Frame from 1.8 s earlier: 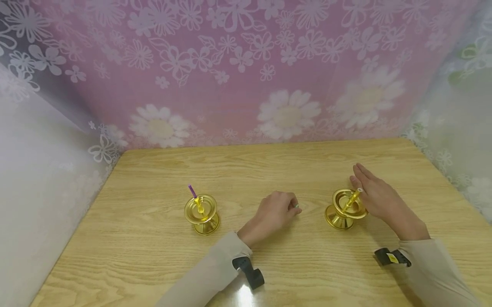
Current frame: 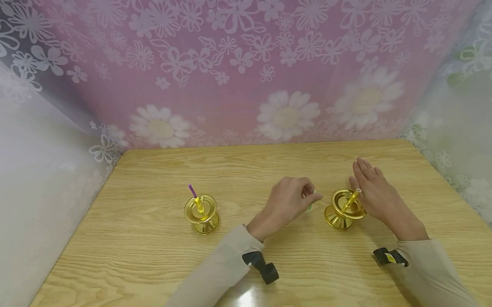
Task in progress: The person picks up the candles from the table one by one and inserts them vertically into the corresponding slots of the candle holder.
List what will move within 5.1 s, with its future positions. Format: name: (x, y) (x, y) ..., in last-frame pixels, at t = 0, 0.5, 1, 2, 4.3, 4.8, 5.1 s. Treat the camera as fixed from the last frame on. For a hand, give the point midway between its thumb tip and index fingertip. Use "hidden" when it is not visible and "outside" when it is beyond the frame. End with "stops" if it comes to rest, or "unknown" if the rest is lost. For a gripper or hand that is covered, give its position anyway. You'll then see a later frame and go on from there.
thin green candle: (310, 204) (321, 199) (332, 195) (359, 182) (364, 183) stops
left hand: (322, 197) (332, 193) (343, 191) (369, 178) (375, 181) stops

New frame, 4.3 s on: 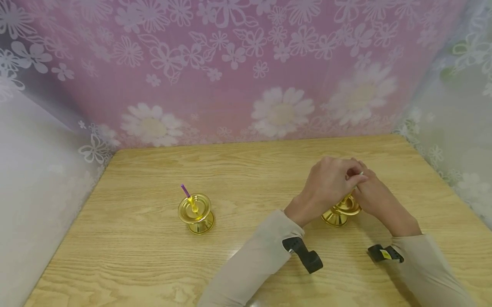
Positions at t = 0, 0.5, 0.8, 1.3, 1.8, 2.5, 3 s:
left hand: (369, 177) (370, 178) (369, 179) (359, 173) (346, 166) (313, 154) (288, 146)

